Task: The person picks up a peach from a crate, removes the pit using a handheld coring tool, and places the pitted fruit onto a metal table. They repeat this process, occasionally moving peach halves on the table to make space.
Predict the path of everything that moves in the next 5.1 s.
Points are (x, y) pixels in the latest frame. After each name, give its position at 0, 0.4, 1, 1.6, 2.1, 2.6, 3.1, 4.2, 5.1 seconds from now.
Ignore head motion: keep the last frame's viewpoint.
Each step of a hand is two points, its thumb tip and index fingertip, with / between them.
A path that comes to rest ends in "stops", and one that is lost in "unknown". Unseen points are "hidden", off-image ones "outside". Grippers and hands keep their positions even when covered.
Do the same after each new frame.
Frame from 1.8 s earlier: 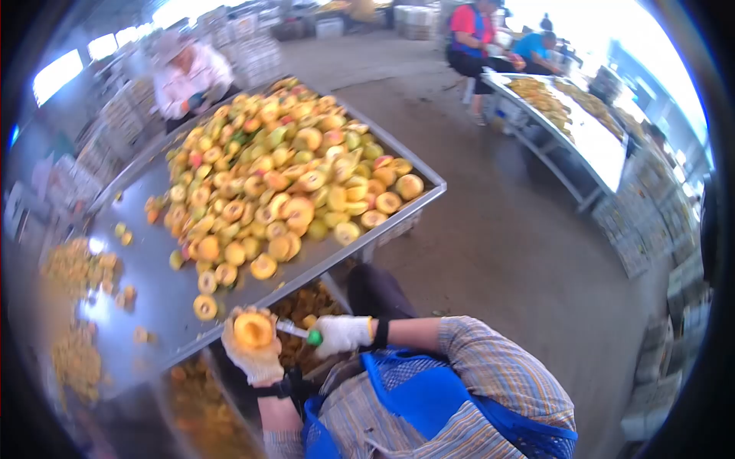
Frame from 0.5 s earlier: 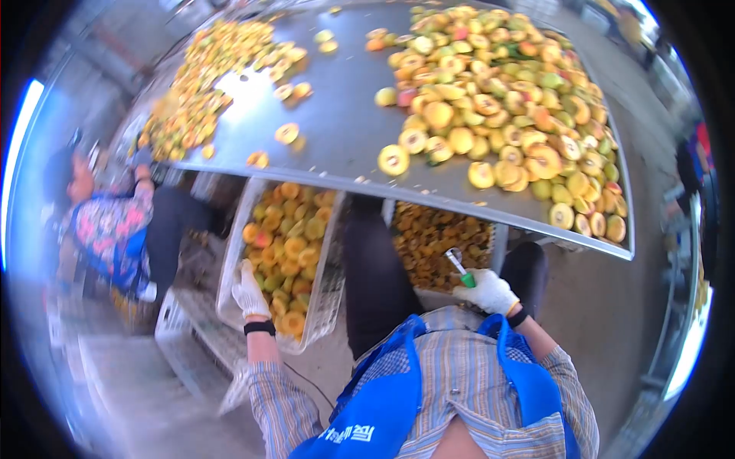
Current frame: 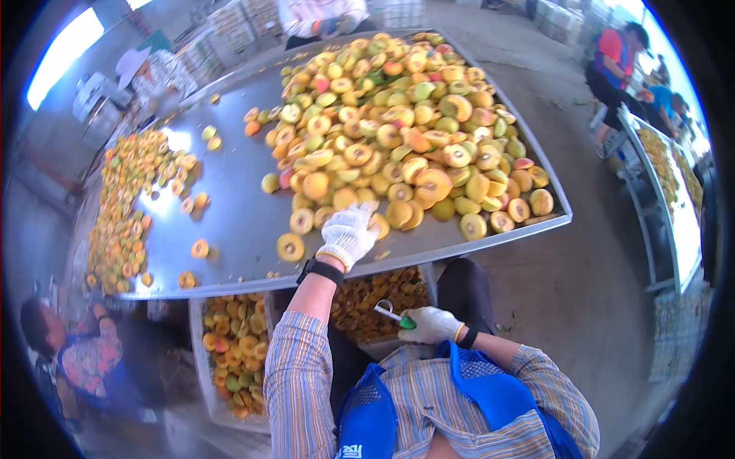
green-handled coring tool: (396, 317) (397, 319) (398, 282) (426, 295) (429, 280) (394, 328) (397, 326) (387, 332) (386, 308)
yellow peach half: (378, 226) (348, 232) (373, 273) (404, 323) (385, 314) (368, 319) (379, 327) (313, 323) hidden
left hand: (374, 226)/(369, 208) (360, 238)/(355, 222) (390, 320)/(387, 290) (419, 352)/(416, 305) (378, 317)/(395, 291) (330, 304)/(367, 293) (338, 302)/(381, 303) (268, 301)/(305, 310) (284, 251)/(290, 240)
right hand: (401, 334)/(406, 326) (403, 337)/(407, 330) (386, 309)/(388, 298) (417, 331)/(396, 296) (422, 303)/(421, 272) (400, 338)/(393, 305) (407, 334)/(402, 323) (386, 357)/(384, 348) (388, 324)/(391, 311)

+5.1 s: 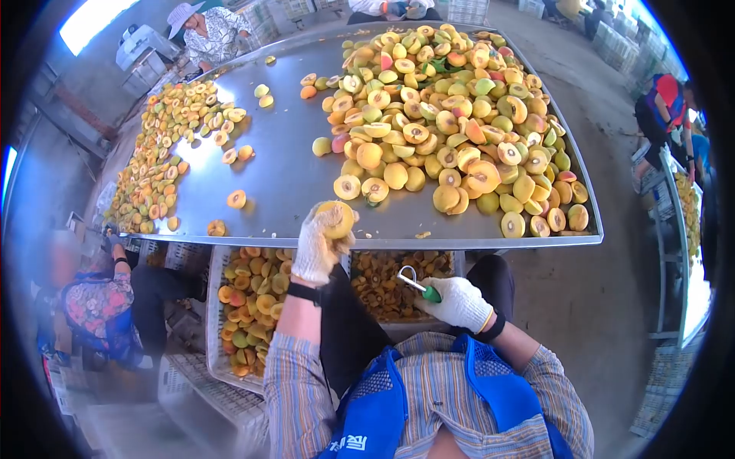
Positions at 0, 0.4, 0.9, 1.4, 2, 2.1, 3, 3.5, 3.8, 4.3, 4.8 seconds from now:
green-handled coring tool: (420, 286) (424, 290) (426, 296) (414, 298) (414, 307) (422, 304) (409, 312) (416, 316) (411, 318) (410, 307) (411, 306)
yellow peach half: (334, 218) (398, 274) (412, 290) (412, 286) (410, 304) (417, 305) (403, 309) (416, 318) (411, 314) (398, 299) (407, 300)
left hand: (333, 210)/(339, 201) (367, 255)/(393, 246) (380, 267)/(396, 255) (383, 261)/(410, 258) (380, 255)/(418, 280) (398, 263)/(425, 288) (370, 257)/(413, 288) (424, 267)/(427, 305) (404, 257)/(419, 294) (382, 264)/(410, 273) (400, 272)/(406, 272)
right hand: (420, 303)/(424, 290) (422, 306)/(424, 279) (424, 307)/(425, 296) (394, 328)/(395, 317) (420, 312)/(423, 309) (432, 305)/(431, 298) (411, 320)/(416, 317) (414, 320)/(418, 312) (400, 331)/(406, 323) (403, 330)/(415, 321) (404, 314)/(415, 311)

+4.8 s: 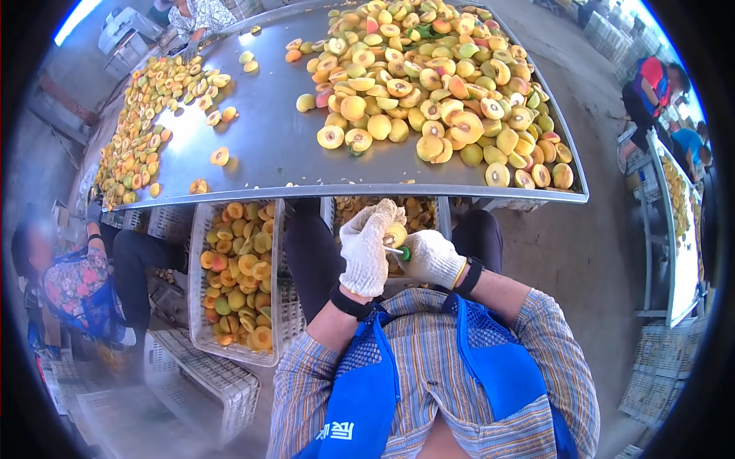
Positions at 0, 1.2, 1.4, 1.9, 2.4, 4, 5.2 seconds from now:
green-handled coring tool: (397, 251) (405, 245) (399, 252) (390, 248) (386, 262) hidden (411, 246)
yellow peach half: (394, 235) (386, 232) (381, 239) (377, 232) (375, 248) hidden hidden
left hand: (386, 206)/(393, 207) (384, 187)/(397, 218) (376, 196)/(393, 225) (345, 187)/(384, 212) (355, 200)/(382, 215) unknown
right hand: (390, 259)/(402, 257) (395, 275)/(384, 259) (383, 274)/(377, 245) (379, 276)/(368, 256) (378, 281)/(368, 267) unknown

